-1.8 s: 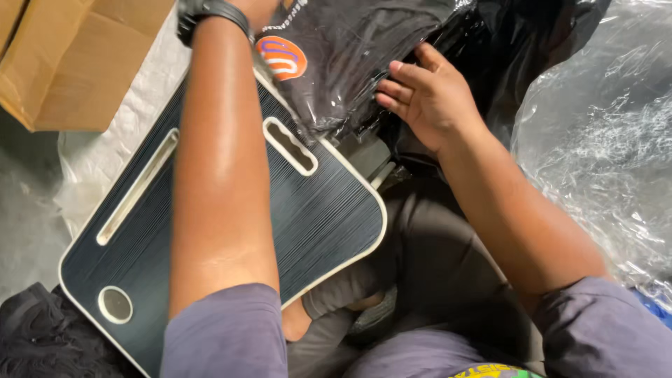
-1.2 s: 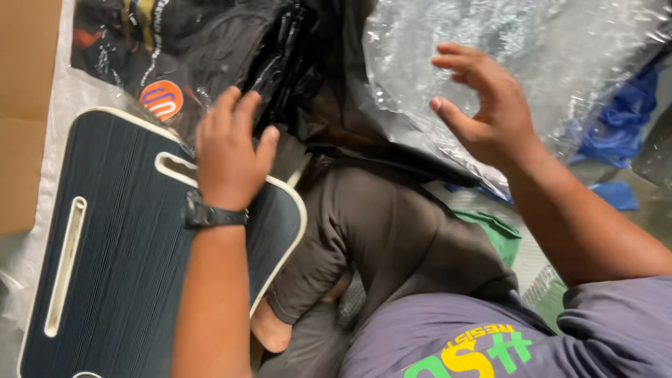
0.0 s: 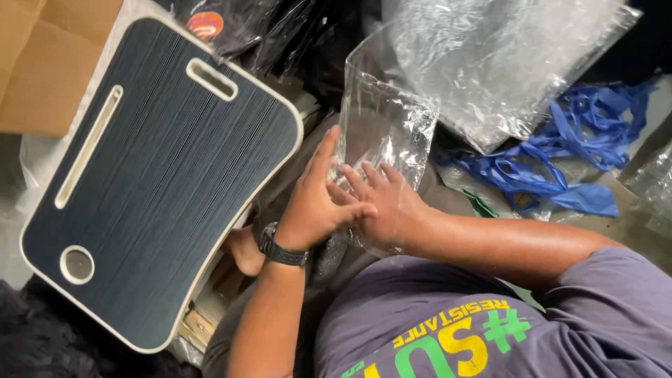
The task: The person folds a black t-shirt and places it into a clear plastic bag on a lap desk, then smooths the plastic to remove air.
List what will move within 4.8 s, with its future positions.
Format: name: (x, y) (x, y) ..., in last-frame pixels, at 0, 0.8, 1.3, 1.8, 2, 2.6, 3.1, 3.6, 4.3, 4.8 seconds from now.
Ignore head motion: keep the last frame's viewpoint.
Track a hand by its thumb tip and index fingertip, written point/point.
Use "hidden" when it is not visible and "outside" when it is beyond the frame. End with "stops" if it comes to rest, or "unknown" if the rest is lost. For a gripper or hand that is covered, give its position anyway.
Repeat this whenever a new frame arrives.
clear plastic bag: (388, 131) (116, 231) (149, 217) (146, 215) (140, 214) (131, 222) (152, 207) (124, 235) (141, 219) (131, 217)
left hand: (380, 217)/(335, 126) (76, 253)/(90, 233) (140, 205)/(102, 196) (143, 207)/(100, 198) (143, 207)/(100, 197) (146, 206)/(102, 196) (146, 206)/(103, 198) (148, 206)/(102, 198) (145, 207)/(102, 196) (150, 234)/(141, 230)
right hand: (356, 216)/(335, 193) (200, 260)/(170, 232) (200, 208)/(180, 196) (238, 170)/(236, 165) (239, 174)/(237, 168) (224, 205)/(223, 203) (232, 226)/(188, 202) (218, 287)/(216, 285) (152, 212)/(127, 186) (164, 192)/(131, 164)

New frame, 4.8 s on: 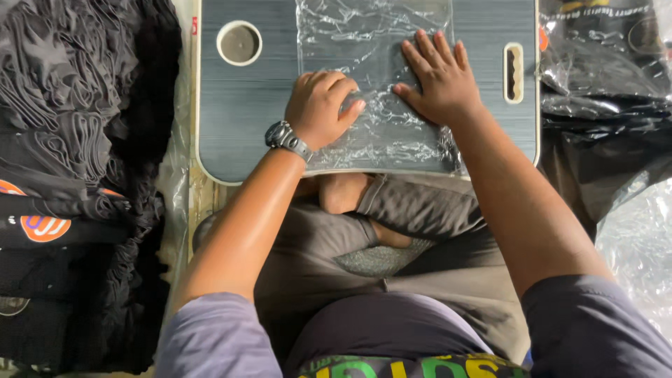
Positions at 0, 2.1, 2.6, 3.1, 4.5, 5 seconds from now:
clear plastic bag: (376, 79) (408, 80) (408, 80) (408, 80) (408, 80) (405, 61)
black printed t-shirt: hidden outside outside (19, 248) (513, 234) (540, 216)
left hand: (361, 104)/(355, 92) outside unknown
right hand: (395, 89)/(405, 42) (104, 236)/(77, 216) (107, 216)/(77, 191) (93, 246)/(56, 208) (530, 274)/(522, 238) (571, 197)/(573, 182)

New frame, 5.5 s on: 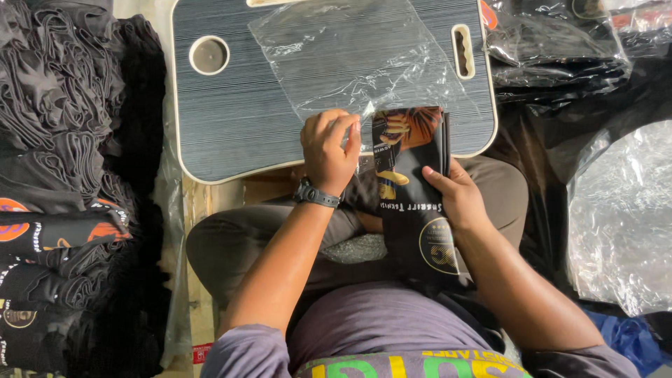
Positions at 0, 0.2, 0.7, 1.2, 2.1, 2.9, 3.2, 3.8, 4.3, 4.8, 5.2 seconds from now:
clear plastic bag: (357, 63) (336, 63) (327, 83) (304, 86) (322, 88) (331, 81) (361, 76) (347, 76) (340, 80) (330, 82) (328, 83)
black printed t-shirt: (415, 194) (404, 197) (378, 202) (376, 183) (367, 185) (357, 152) (342, 117) (310, 117) (321, 132) (320, 138) (322, 138)
left hand: (354, 123)/(356, 120) (334, 119)/(336, 116) (384, 167)/(385, 154) (359, 277)/(381, 252) (351, 172)/(309, 105) (351, 171)/(325, 113) (308, 148)/(342, 132) (290, 129)/(289, 111) (269, 106)/(274, 104) (280, 105)/(283, 111) (284, 107)/(283, 111)
right hand: (423, 167)/(423, 165) (407, 172)/(409, 167) (377, 195)/(366, 175) (384, 214)/(376, 194) (365, 196)/(358, 165) (360, 170)/(357, 156) (338, 83)/(345, 60) (289, 81)/(286, 69) (293, 125)/(288, 104) (286, 132)/(277, 103) (290, 118)/(289, 113)

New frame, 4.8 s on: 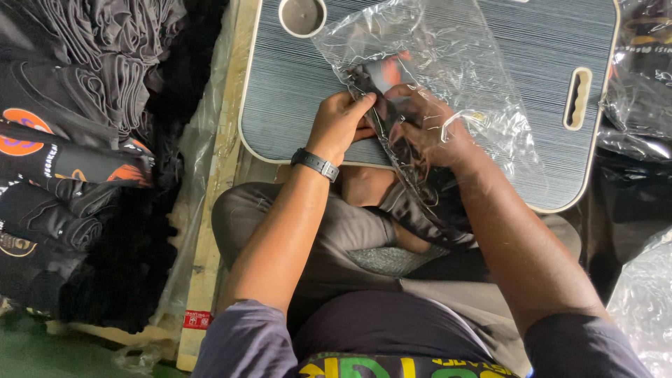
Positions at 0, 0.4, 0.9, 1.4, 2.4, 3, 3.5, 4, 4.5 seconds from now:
clear plastic bag: (430, 84) (430, 84) (429, 85) (426, 84) (425, 76) (455, 54) (451, 76) (458, 89) (448, 82)
black printed t-shirt: (410, 147) (410, 148) (410, 148) (409, 149) (417, 145) (447, 103) (435, 110) (442, 114) (447, 116)
left hand: (375, 95)/(369, 101) (377, 99)/(370, 101) (376, 105)/(368, 110) (381, 106)/(372, 97) (383, 107)/(378, 108) (397, 18)/outside (377, 183)/(357, 157) (373, 168)/(367, 143) (406, 180)/(394, 174)
right hand: (381, 132)/(381, 96) (391, 117)/(389, 111) (392, 122)/(389, 116) (399, 104)/(398, 107) (424, 119)/(426, 99) (442, 121)/(460, 77) (388, 181)/(406, 140) (401, 179)/(402, 155) (414, 173)/(412, 157)

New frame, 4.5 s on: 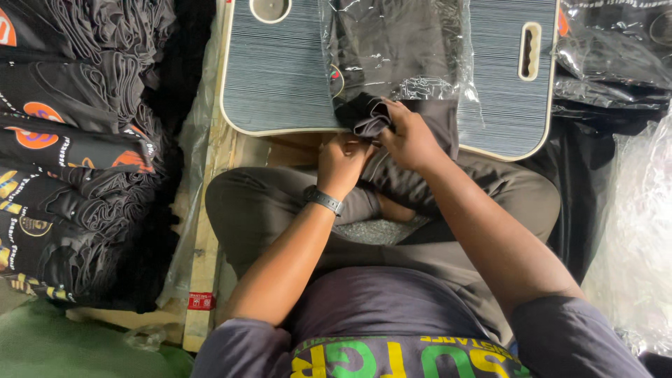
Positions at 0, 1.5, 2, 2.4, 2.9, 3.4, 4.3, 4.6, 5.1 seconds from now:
clear plastic bag: (399, 47) (380, 44) (384, 45) (382, 46) (380, 47) (377, 46) (381, 40) stops
black printed t-shirt: (397, 73) (369, 53) (372, 49) (370, 51) (367, 39) (364, 37) (376, 29) stops
left hand: (373, 142)/(364, 140) (349, 137)/(343, 127) (365, 149)/(366, 143) (371, 145)/(377, 149) (365, 138)/(377, 145) (365, 139)/(373, 145) (364, 143)/(372, 145) stops
right hand: (375, 130)/(372, 116) (381, 153)/(360, 105) (392, 132)/(371, 87) (385, 146)/(373, 84) (376, 91)/(372, 46) (372, 99)/(368, 40) (363, 110)/(373, 64) (372, 95)/(394, 53) (361, 116)/(372, 71)

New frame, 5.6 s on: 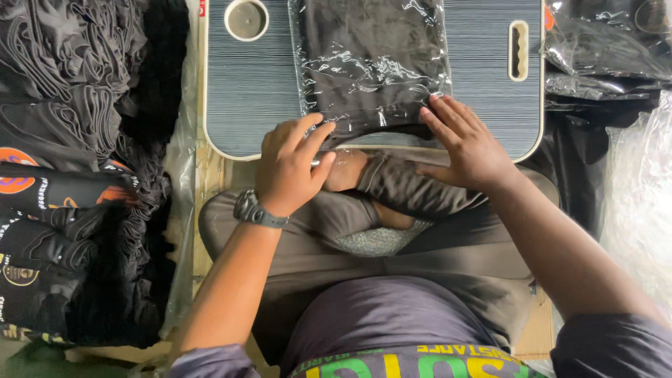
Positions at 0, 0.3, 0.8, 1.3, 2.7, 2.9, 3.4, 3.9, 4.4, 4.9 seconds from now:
clear plastic bag: (373, 55) (374, 55) (375, 56) (373, 62) (369, 40) stops
left hand: (331, 157)/(332, 132) (329, 166)/(333, 141) (316, 148)/(317, 142) (314, 138)/(313, 137) (371, 85)/(348, 40) (365, 89)/(350, 51) (366, 38)/(344, 4) (364, 30)/outside (366, 20)/outside (361, 9)/outside
right hand: (417, 168)/(421, 112) (426, 154)/(423, 132) (438, 141)/(440, 132) (450, 125)/(450, 125) (375, 91)/(397, 38) (368, 93)/(392, 38) (371, 48)/(391, 10) (365, 36)/outside (365, 18)/outside (367, 10)/outside

